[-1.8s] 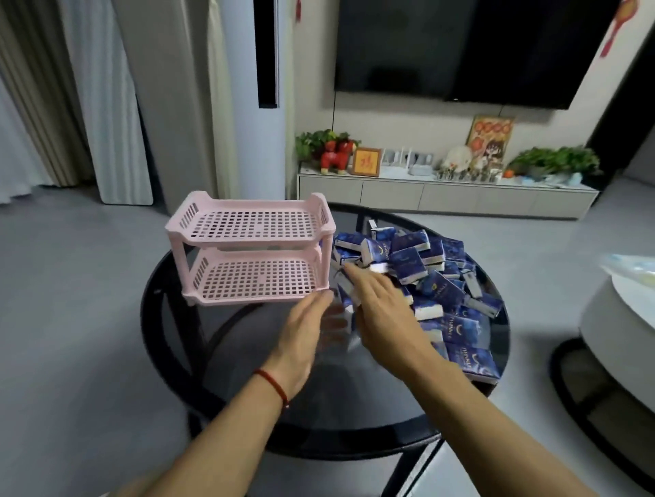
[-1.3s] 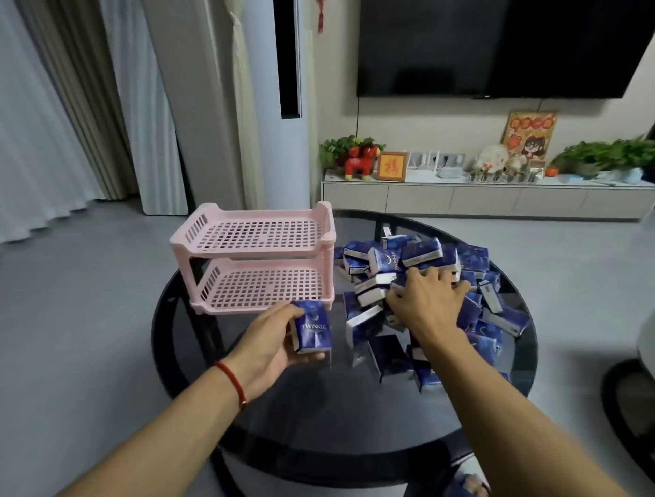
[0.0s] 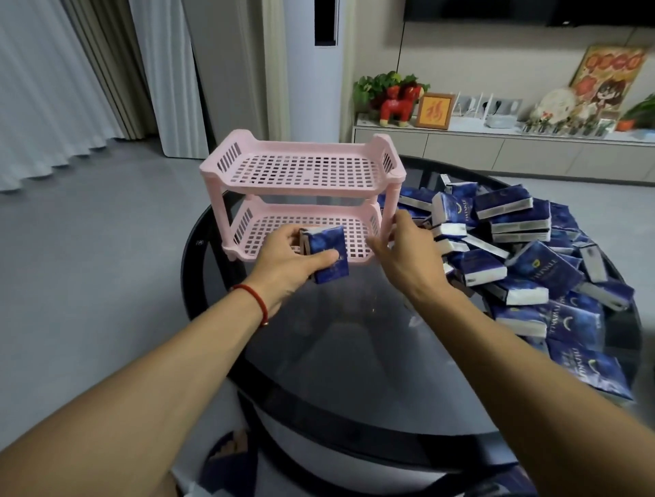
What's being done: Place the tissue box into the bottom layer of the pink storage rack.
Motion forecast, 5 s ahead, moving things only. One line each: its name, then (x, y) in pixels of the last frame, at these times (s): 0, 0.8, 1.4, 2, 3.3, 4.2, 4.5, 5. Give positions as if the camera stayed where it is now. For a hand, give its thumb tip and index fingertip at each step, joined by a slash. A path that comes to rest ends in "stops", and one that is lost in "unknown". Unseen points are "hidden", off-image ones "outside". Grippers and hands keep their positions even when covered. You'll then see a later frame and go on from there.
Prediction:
blue tissue pack: (317, 249) (358, 210) (355, 211) (354, 210) hidden hidden hidden hidden
blue tissue pack: (329, 254) (357, 222) (358, 218) (357, 216) (371, 225) stops
blue tissue pack: hidden hidden hidden hidden (391, 295) (374, 290) (366, 297) (370, 275)
blue tissue pack: hidden hidden hidden hidden (462, 326) (420, 297) (379, 310) (369, 298)
left hand: (337, 258)/(320, 235) (361, 240)/(350, 202) (359, 241)/(355, 210) (356, 237)/(348, 214) (388, 293)/(386, 270) (366, 295)/(379, 263) (381, 322)/(385, 270) (371, 309)/(363, 263)
right hand: (371, 237)/(386, 225) (383, 229)/(383, 224) (383, 231)/(383, 224) (384, 228)/(385, 225) (455, 285)/(441, 265) (435, 283)/(409, 276) (387, 290)/(394, 266) (367, 297)/(374, 258)

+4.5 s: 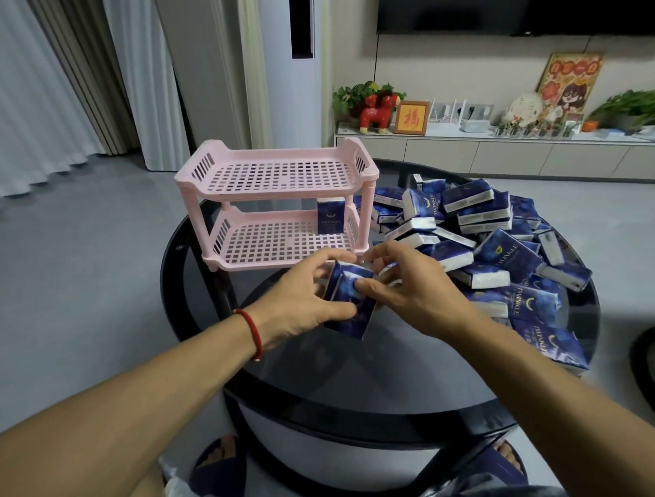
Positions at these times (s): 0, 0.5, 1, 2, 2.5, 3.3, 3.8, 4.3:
blue tissue pack: (338, 287) (342, 267) (329, 215) (332, 205) stops
blue tissue pack: (351, 299) (343, 289) (331, 234) (334, 223) stops
blue tissue pack: (481, 277) (481, 277) (481, 277) (481, 277) (481, 277) (481, 277) (487, 266) (398, 265)
left hand: (355, 311)/(356, 262) (346, 300)/(337, 258) (333, 242)/(320, 218) (332, 237)/(328, 216) (330, 237)/(315, 220) (378, 284)/(386, 286) (369, 295)/(373, 285) (368, 289)/(376, 274)
right hand: (359, 280)/(365, 257) (340, 288)/(347, 252) (357, 239)/(360, 233) (357, 240)/(360, 236) (381, 258)/(378, 252) (376, 320)/(381, 292) (492, 245)/(482, 242) (436, 257)/(414, 275)

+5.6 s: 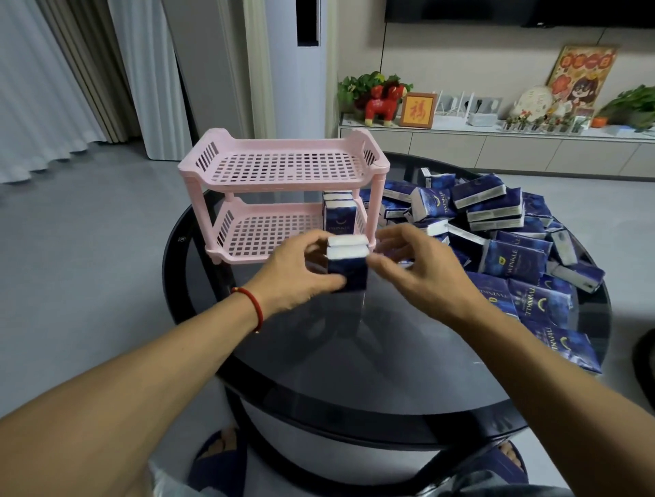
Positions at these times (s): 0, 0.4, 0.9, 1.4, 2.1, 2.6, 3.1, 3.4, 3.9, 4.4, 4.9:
blue tissue pack: (348, 245) (331, 208) (341, 211) stops
blue tissue pack: (348, 267) (334, 226) (341, 231) (342, 228) (343, 232) (339, 214) stops
blue tissue pack: (431, 204) (431, 204) (431, 204) (431, 204) (426, 205) (421, 212) (397, 244) (332, 235) (344, 232) stops
left hand: (346, 283)/(340, 243) (333, 238)/(321, 208) (340, 248)/(320, 208) (343, 241)/(338, 210) (344, 249)/(332, 208) (309, 249)/(302, 222) (392, 274)/(389, 236) (320, 244)/(328, 220) (327, 239)/(338, 213) (337, 237)/(326, 210) (333, 241)/(329, 231)
right hand: (369, 257)/(377, 234) (366, 231)/(372, 212) (351, 241)/(355, 222) (355, 244)/(350, 225) (419, 224)/(428, 195) (425, 218)/(421, 193) (380, 231)/(395, 225) (390, 237)/(387, 226) (367, 245)/(374, 222) (351, 246)/(363, 215) (351, 244)/(358, 221)

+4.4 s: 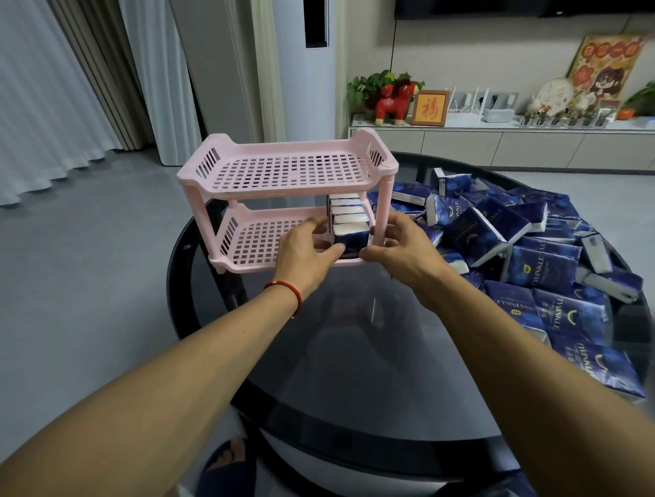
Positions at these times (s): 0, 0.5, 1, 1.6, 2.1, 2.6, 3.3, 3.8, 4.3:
blue tissue pack: (475, 237) (475, 237) (475, 237) (485, 241) (467, 276) (370, 298) (352, 321) (311, 301) (267, 261)
blue tissue pack: hidden hidden hidden (441, 261) (439, 262) (437, 262) (380, 293) (338, 305) (308, 271)
left hand: (345, 243)/(332, 216) (340, 248)/(337, 238) (337, 251)/(335, 235) (325, 275)/(327, 241) (414, 287)/(404, 225) (362, 290)/(351, 269) (373, 310)/(390, 286) (345, 321)/(346, 278) (318, 283)/(302, 244)
right hand: (360, 254)/(372, 220) (360, 251)/(366, 227) (362, 262)/(365, 229) (477, 255)/(492, 236) (442, 259)/(436, 206) (449, 274)/(432, 248) (393, 266)/(398, 269) (348, 300)/(346, 260) (384, 232)/(391, 221)

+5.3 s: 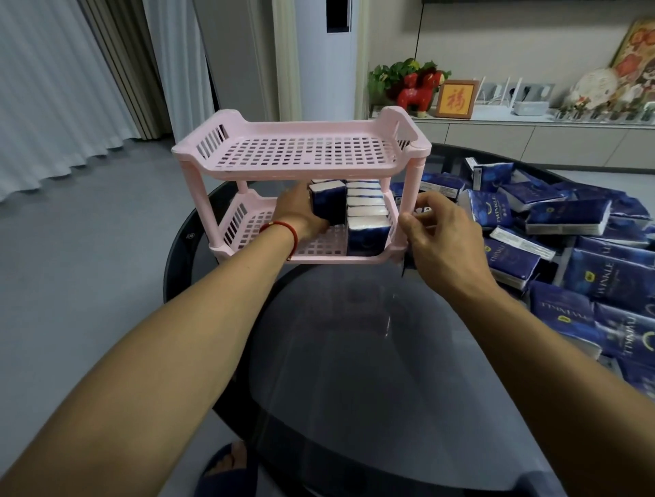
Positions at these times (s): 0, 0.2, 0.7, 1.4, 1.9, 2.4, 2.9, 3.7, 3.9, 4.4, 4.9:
blue tissue pack: (511, 262) (511, 262) (511, 262) (511, 262) (509, 243) (459, 270) (439, 302) (392, 298) (354, 291) (325, 292) (320, 282)
blue tissue pack: (564, 316) (564, 316) (564, 316) (564, 316) (563, 317) (562, 318) (561, 320) (423, 289) (395, 280) (389, 289) (351, 296)
left hand: (330, 225)/(321, 192) (328, 222)/(318, 196) (327, 219)/(321, 203) (306, 210)/(311, 200) (360, 276)/(387, 256) (443, 269)/(434, 250) (433, 297)/(417, 283) (413, 305)/(411, 276) (385, 299)/(376, 265) (335, 286)/(349, 271) (346, 321)/(343, 269)
right hand: (404, 212)/(401, 210) (404, 210)/(403, 209) (404, 212)/(402, 211) (426, 240)/(412, 219) (516, 259)/(501, 243) (497, 261)/(468, 262) (561, 339)/(540, 296) (440, 339)/(432, 309) (417, 326)/(422, 281) (407, 292)/(393, 266) (385, 290)/(372, 242)

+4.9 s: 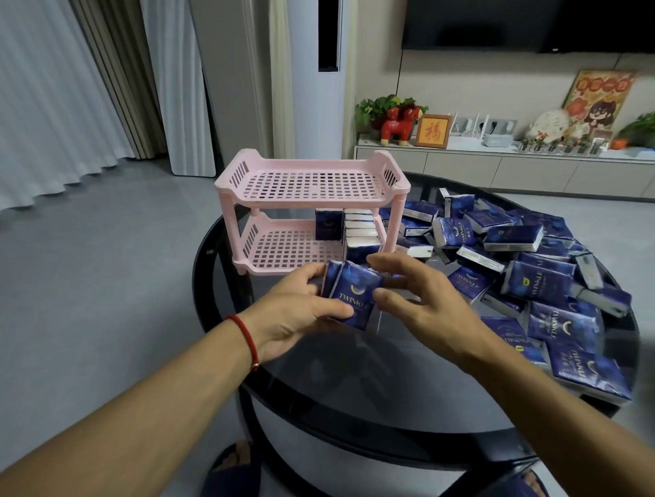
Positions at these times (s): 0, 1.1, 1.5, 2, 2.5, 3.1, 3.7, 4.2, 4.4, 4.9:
blue tissue pack: (334, 284) (326, 218) (329, 219) (329, 217) hidden hidden hidden hidden hidden hidden
blue tissue pack: (355, 294) (327, 234) stops
blue tissue pack: (512, 339) (512, 339) (512, 339) (512, 339) (482, 333) (450, 326) (436, 327) (425, 336) (390, 304) (347, 280)
blue tissue pack: (588, 372) (588, 372) (588, 372) (588, 372) (588, 372) (588, 372) (561, 365) (442, 317) (406, 303) (343, 304)
left hand: (350, 315)/(346, 277) (327, 245)/(320, 219) (330, 244)/(320, 227) (337, 243)/(324, 223) (323, 266)/(310, 238) (457, 325)/(456, 299) (442, 334)/(443, 302) (448, 328)/(443, 306) (420, 315)/(408, 287) (343, 320)/(344, 279)
right hand: (379, 291)/(369, 256) (381, 261)/(393, 238) (381, 263)/(389, 239) (384, 263)/(390, 239) (453, 319)/(467, 297) (477, 324)/(453, 302) (549, 375)/(592, 355) (462, 329)/(468, 297) (423, 303)/(424, 276) (337, 307)/(346, 267)

